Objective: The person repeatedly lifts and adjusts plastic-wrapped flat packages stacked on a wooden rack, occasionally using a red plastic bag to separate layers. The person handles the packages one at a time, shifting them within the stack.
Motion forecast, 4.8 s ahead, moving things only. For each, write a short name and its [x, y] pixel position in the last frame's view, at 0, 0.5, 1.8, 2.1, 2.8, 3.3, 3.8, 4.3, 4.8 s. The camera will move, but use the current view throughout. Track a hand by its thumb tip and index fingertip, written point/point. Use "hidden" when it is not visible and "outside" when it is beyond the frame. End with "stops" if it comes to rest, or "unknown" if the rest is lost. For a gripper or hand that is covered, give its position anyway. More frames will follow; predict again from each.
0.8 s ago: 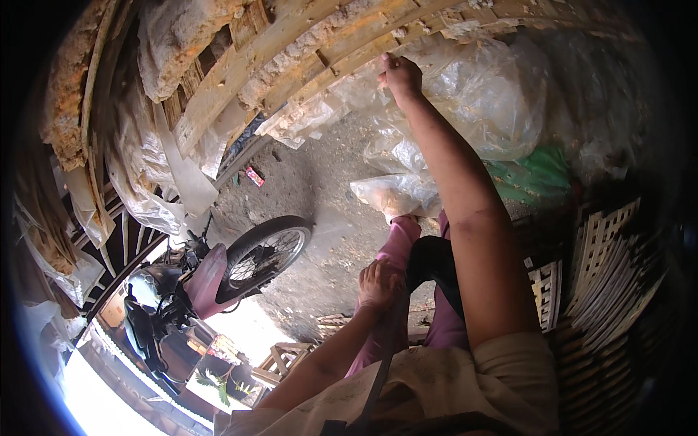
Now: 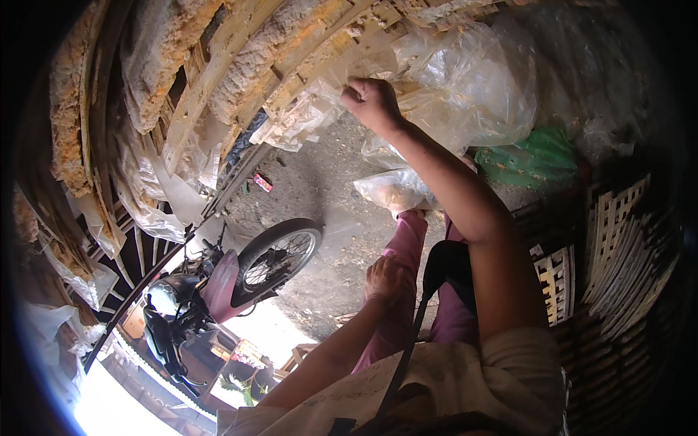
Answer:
translucent plastic sheet: [365, 76] [464, 140] hidden hidden hidden hidden hidden hidden hidden
translucent plastic sheet: hidden [362, 72] [369, 81] [424, 92] [480, 97] hidden hidden hidden hidden
translucent plastic sheet: hidden hidden hidden hidden [368, 79] [368, 78] [426, 109] [462, 112] [493, 115]
left hand: [400, 271]/[393, 256] [403, 274]/[396, 259] [387, 267]/[380, 252] [389, 268]/[386, 253] [380, 264]/[376, 249] [381, 262]/[377, 249] [382, 267]/[380, 253] [383, 262]/[380, 248] [369, 259]/[367, 247]
right hand: [345, 94]/[353, 96] [545, 151]/[552, 157] [398, 78]/[406, 84] [516, 139]/[518, 146] [400, 59]/[396, 73] [388, 70]/[393, 75] [511, 148]/[512, 150] [557, 66]/[575, 70] [374, 90]/[375, 97]

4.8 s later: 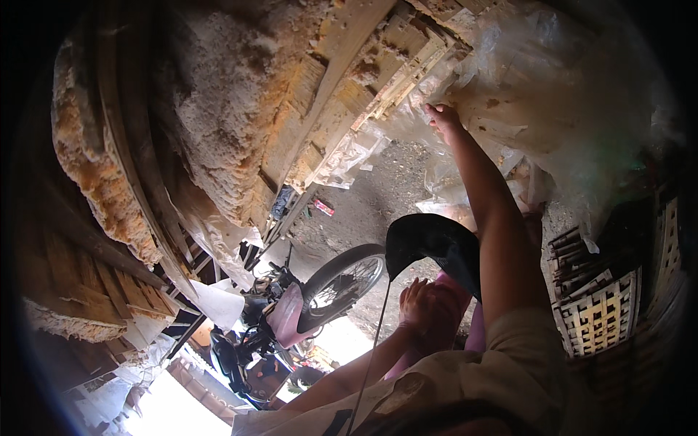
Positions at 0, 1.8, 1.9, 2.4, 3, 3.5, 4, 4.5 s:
translucent plastic sheet: hidden [482, 28] [473, 22] [460, 24] [449, 53] [481, 86] [582, 81] [574, 92]
left hand: [432, 298]/[430, 285] [428, 101]/[429, 93] [420, 87]/[424, 82] [420, 88]/[421, 82] [428, 94]/[419, 91] [433, 89]/[427, 80] [426, 97]/[419, 94] [397, 119]/[397, 112]
right hand: [422, 106]/[425, 113] [508, 22]/[502, 23] [499, 20]/[492, 22] [482, 0]/[479, 4] [487, 103]/[492, 110] [546, 158]/[543, 152] unknown

